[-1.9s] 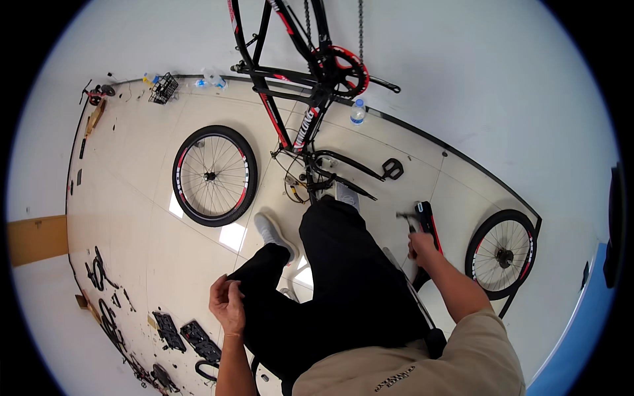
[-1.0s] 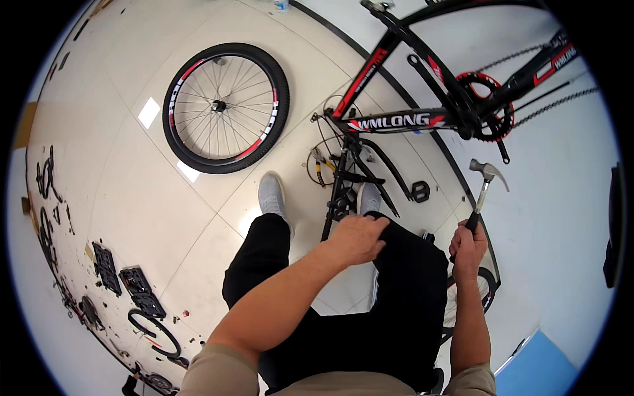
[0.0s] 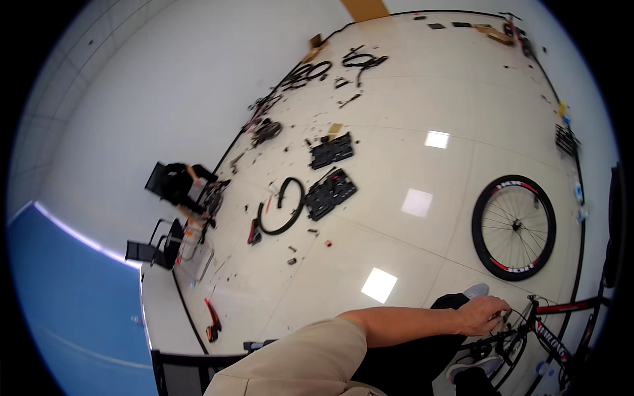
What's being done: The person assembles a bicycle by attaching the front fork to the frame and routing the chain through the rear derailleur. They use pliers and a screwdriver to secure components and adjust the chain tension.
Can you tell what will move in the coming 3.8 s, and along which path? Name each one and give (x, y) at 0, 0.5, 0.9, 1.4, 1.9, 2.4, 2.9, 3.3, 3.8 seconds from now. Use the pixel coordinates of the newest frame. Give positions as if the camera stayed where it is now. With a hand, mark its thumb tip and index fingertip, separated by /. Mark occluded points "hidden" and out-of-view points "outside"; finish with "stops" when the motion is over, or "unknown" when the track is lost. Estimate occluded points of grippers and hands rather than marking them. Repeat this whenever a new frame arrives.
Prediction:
claw hammer: (526, 384) (498, 368) (476, 355) (458, 340) stops
left hand: (495, 322)/(503, 311) (483, 318)/(493, 309) (506, 314)/(508, 309) (541, 286)/(539, 288) (543, 287)/(540, 290) (540, 275)/(538, 276) (532, 337)/(530, 340) (529, 346)/(528, 349) (527, 347)/(526, 349)
right hand: (540, 378)/(537, 378) (521, 382)/(521, 380) (461, 357)/(461, 360) (443, 346)/(441, 347) (464, 354)/(459, 356) (471, 345)/(468, 346) (482, 324)/(488, 323) (480, 317)/(484, 320) (484, 312)/(482, 314)

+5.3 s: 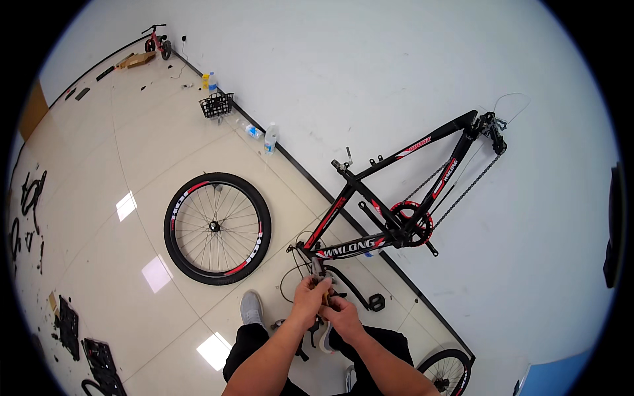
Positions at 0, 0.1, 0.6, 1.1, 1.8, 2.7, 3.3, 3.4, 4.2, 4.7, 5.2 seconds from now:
yellow-handled pliers: (320, 278) (325, 294) (355, 302) (342, 308) (338, 303) (388, 250) (374, 249) (373, 249) (400, 289) (393, 287) (379, 275)
left hand: (328, 280)/(326, 281) (327, 279)/(327, 280) (349, 306)/(344, 291) (301, 331)/(293, 319) (250, 352)/(240, 340) (253, 353)/(248, 343) (254, 351)/(251, 340) (254, 352)/(250, 341) (255, 350)/(248, 338) (259, 347)/(250, 334) (261, 352)/(254, 339)
right hand: (321, 308)/(321, 307) (321, 309)/(321, 308) (344, 324)/(338, 319) (335, 322)/(333, 320) (327, 309)/(319, 313) (374, 267)/(381, 263) (361, 266)/(371, 262) (359, 267)/(368, 263) (383, 297)/(382, 292) (376, 301)/(374, 295) (366, 292)/(362, 287)

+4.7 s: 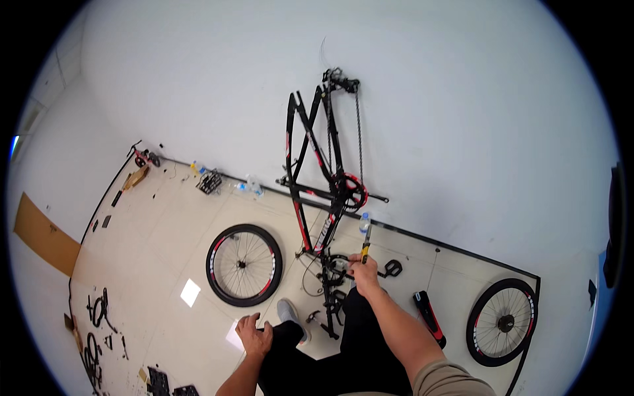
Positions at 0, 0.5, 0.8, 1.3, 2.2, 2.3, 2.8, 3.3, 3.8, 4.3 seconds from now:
yellow-handled pliers: (366, 247) (349, 243) (338, 249) (325, 254) (262, 274) (263, 274) (278, 272) (292, 275) (324, 280) (331, 282)
left hand: (266, 325)/(258, 316) (268, 327)/(260, 318) (272, 327)/(263, 318) (280, 304)/(273, 295) (265, 265)/(270, 266) (266, 265)/(271, 266) (283, 267)/(287, 268) (299, 271)/(302, 273) (332, 277)/(332, 280) (337, 280)/(340, 283)
right hand: (353, 264)/(350, 260) (342, 260)/(339, 258) (329, 261)/(329, 262) (321, 265)/(319, 265) (284, 317)/(281, 314) (284, 319)/(282, 317) (295, 320)/(298, 320) (348, 266)/(352, 267) (350, 279)/(353, 277) (355, 272)/(361, 275)

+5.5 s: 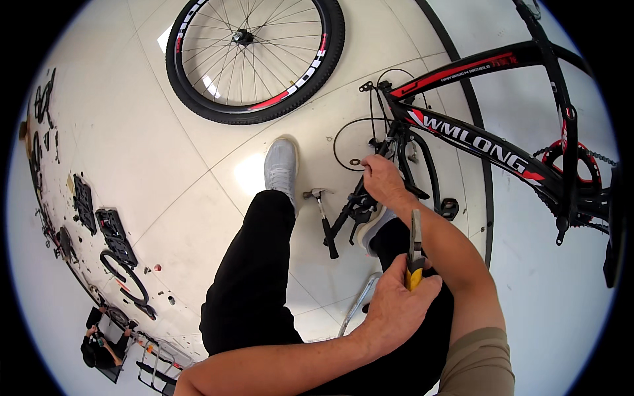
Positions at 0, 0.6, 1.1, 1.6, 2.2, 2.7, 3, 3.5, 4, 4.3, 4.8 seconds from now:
yellow-handled pliers: (416, 260) (411, 245) (409, 249) (368, 198) (360, 191) (430, 250) (422, 262) (408, 350) (407, 358) stops
black and red bicycle frame: (565, 183) (565, 183) (565, 183) (565, 183) (565, 183) (565, 183) (565, 183) (565, 183) (575, 173) (583, 224) (549, 320)
left hand: (437, 276)/(426, 267) (436, 261)/(426, 251) (435, 265)/(425, 254) (397, 210)/(388, 202) (379, 190)/(380, 189) (431, 283)/(430, 246) (365, 227)/(359, 204) unknown
right hand: (370, 166)/(367, 161) (349, 172)/(351, 168) (325, 223)/(330, 219) (349, 167)/(347, 164) (375, 240)/(376, 221) (403, 263)/(407, 256) (396, 285)/(402, 275) (382, 366)/(386, 360) (388, 373)/(393, 368) (380, 375)/(386, 367) (386, 370)/(391, 362)

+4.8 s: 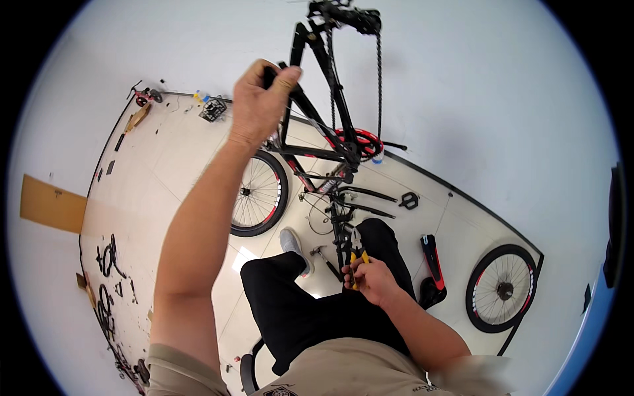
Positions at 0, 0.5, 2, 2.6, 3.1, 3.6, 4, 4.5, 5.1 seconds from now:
yellow-handled pliers: (358, 251) (388, 233) (362, 238) (361, 231) (358, 238) (358, 241) (346, 223) (281, 192) (301, 189)
black and red bicycle frame: (339, 156) (321, 176) (275, 207) (275, 190) (271, 187) (276, 183) (276, 187) (266, 192) (271, 191)
left hand: (299, 71)/(286, 84) (277, 127)/(261, 147) (165, 197)/(178, 203) (164, 160)/(179, 175) (171, 143)/(179, 166) (172, 142)/(181, 164) (173, 146)/(184, 171) (176, 154)/(187, 178) (180, 157)/(190, 184)
right hand: (358, 275)/(355, 266) (381, 253)/(382, 243) (359, 247)/(357, 247) (359, 245)/(352, 239) (360, 249)/(351, 244) (356, 252)/(351, 249) (342, 237)/(349, 227) (279, 216)/(290, 189) (298, 210)/(305, 185)

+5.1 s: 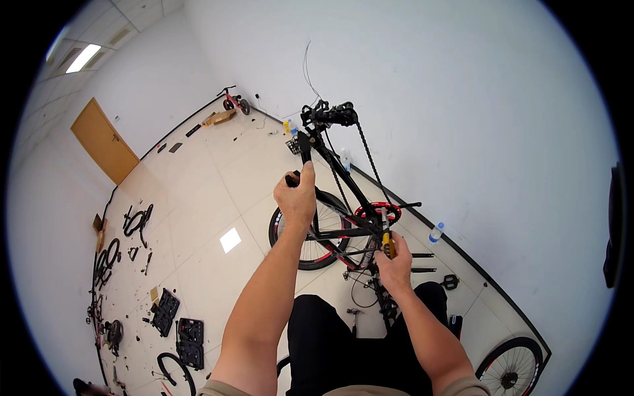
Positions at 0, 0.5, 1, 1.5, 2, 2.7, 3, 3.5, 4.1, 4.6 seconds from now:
yellow-handled pliers: (386, 236) (404, 181) (379, 129) (406, 87) (402, 135) (399, 203) (409, 255) (389, 274) (377, 278) (380, 281)
bicycle chain: (371, 161) (371, 161) (372, 158) (387, 137) (391, 141) (374, 166) stops
left hand: (308, 165)/(304, 191) (308, 172)/(303, 196) (315, 173)/(310, 193) (314, 172)/(309, 192) (308, 173)/(304, 198) (295, 172)/(297, 193) (292, 165)/(294, 185) (290, 157)/(290, 175) stops
right hand: (379, 251)/(390, 233) (392, 195)/(396, 187) (367, 145)/(374, 139) (385, 104)/(395, 98) (393, 147)/(401, 140) (389, 214)/(391, 209) (397, 260)/(397, 260) (387, 284)/(382, 282) (376, 289)/(373, 288) (377, 290)/(376, 289)

